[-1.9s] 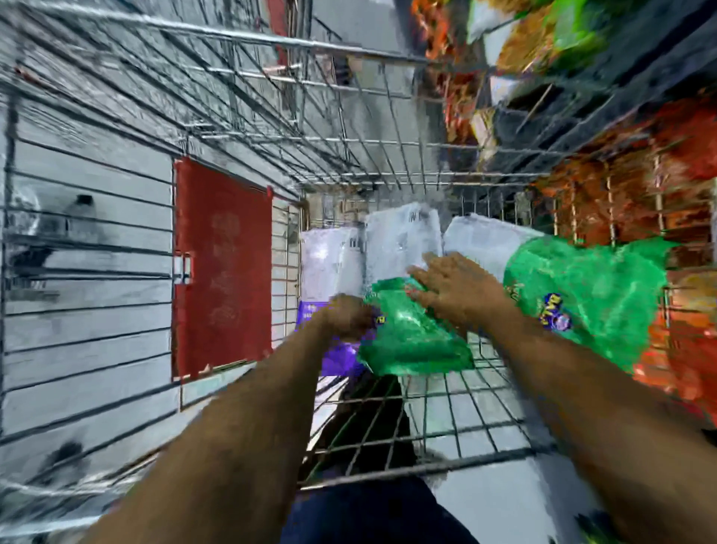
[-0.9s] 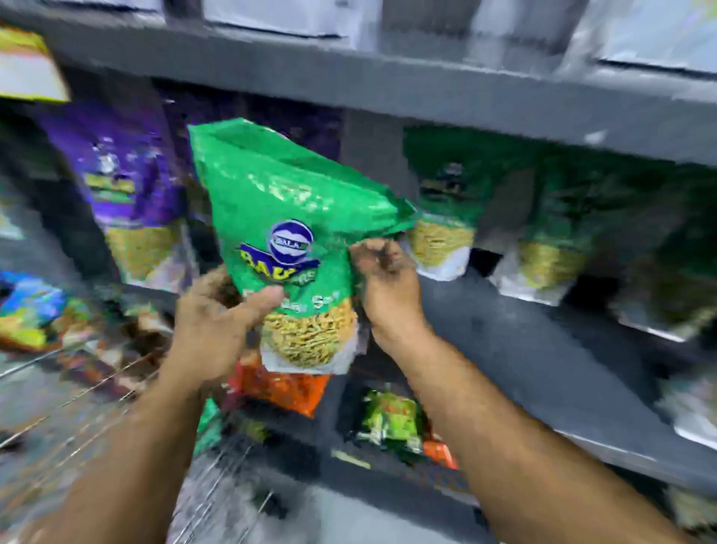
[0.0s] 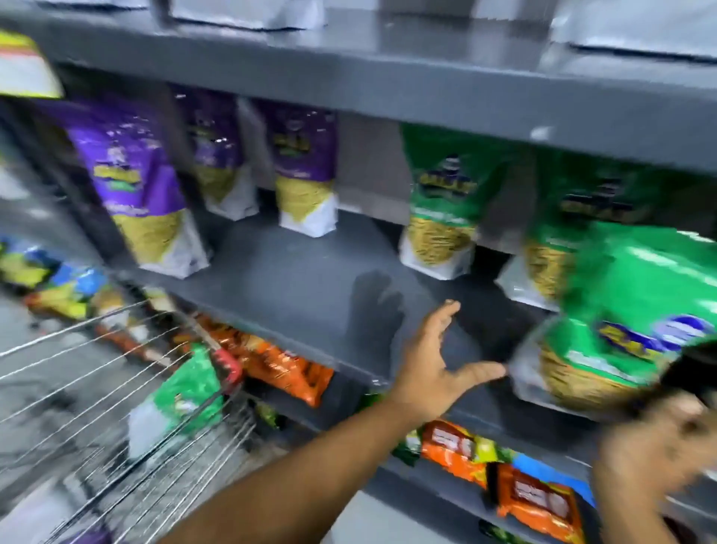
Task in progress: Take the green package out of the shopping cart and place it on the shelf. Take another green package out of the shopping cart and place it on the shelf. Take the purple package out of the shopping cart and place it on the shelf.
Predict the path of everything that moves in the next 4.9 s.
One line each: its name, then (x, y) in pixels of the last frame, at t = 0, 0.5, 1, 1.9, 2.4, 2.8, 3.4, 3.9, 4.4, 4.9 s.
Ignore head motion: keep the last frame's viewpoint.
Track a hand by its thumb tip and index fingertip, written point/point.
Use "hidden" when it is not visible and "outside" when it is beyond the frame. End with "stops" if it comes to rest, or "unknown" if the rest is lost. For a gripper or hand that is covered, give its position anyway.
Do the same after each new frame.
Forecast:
green Balaji Ratlami Sev packet: (622, 325) hidden hidden hidden (575, 346) (575, 346) (575, 346) hidden hidden hidden
green Balaji Ratlami Sev packet: (179, 406) (179, 406) (174, 406) (43, 353) (255, 244) (422, 276) (425, 273) (354, 246) stops
purple Balaji Aloo Sev packet: (56, 522) (56, 522) (56, 522) (56, 522) (56, 522) (56, 522) (56, 522) (56, 522) (56, 522) outside
left hand: (505, 372)/(464, 304) (83, 438)/(90, 436) (150, 445)/(161, 447) (21, 363)/(38, 379) (228, 238)/(227, 279) (393, 263)/(390, 292) (420, 370)/(403, 302) (260, 343)/(250, 299) unknown
right hand: (710, 388)/outside (156, 371)/(148, 365) (170, 386)/(174, 380) (90, 375)/(88, 363) (304, 262)/(289, 256) (462, 293)/(444, 286) (535, 206)/(529, 204) (252, 344)/(248, 321) (64, 468)/(46, 469) (94, 528)/outside

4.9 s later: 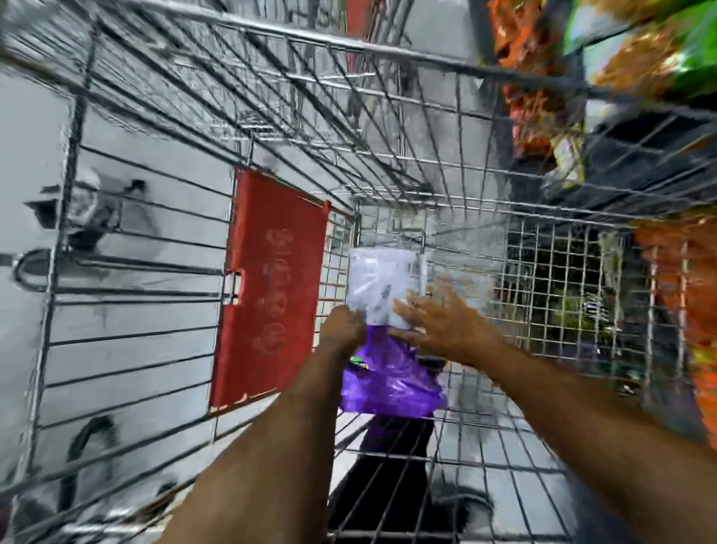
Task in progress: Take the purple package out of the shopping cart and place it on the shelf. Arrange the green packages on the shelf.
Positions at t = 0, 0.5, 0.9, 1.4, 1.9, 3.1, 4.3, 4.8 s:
purple Balaji Aloo Sev packet: (384, 333) (390, 322) (483, 283) hidden hidden hidden hidden hidden
left hand: (367, 310)/(362, 324) (351, 284)/(355, 305) (419, 368)/(426, 281) unknown
right hand: (418, 332)/(393, 326) (424, 307)/(400, 288) (486, 318)/(487, 292) unknown

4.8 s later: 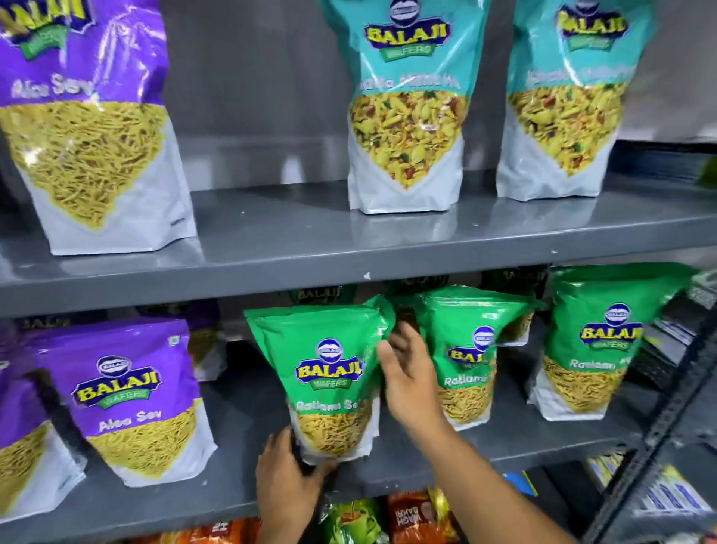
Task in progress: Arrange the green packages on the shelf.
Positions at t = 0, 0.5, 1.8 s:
left hand: (342, 466)/(302, 435) (496, 442)/(442, 380) (478, 445)/(450, 399)
right hand: (378, 348)/(390, 326) (471, 308)/(467, 303) (493, 429)/(503, 386)

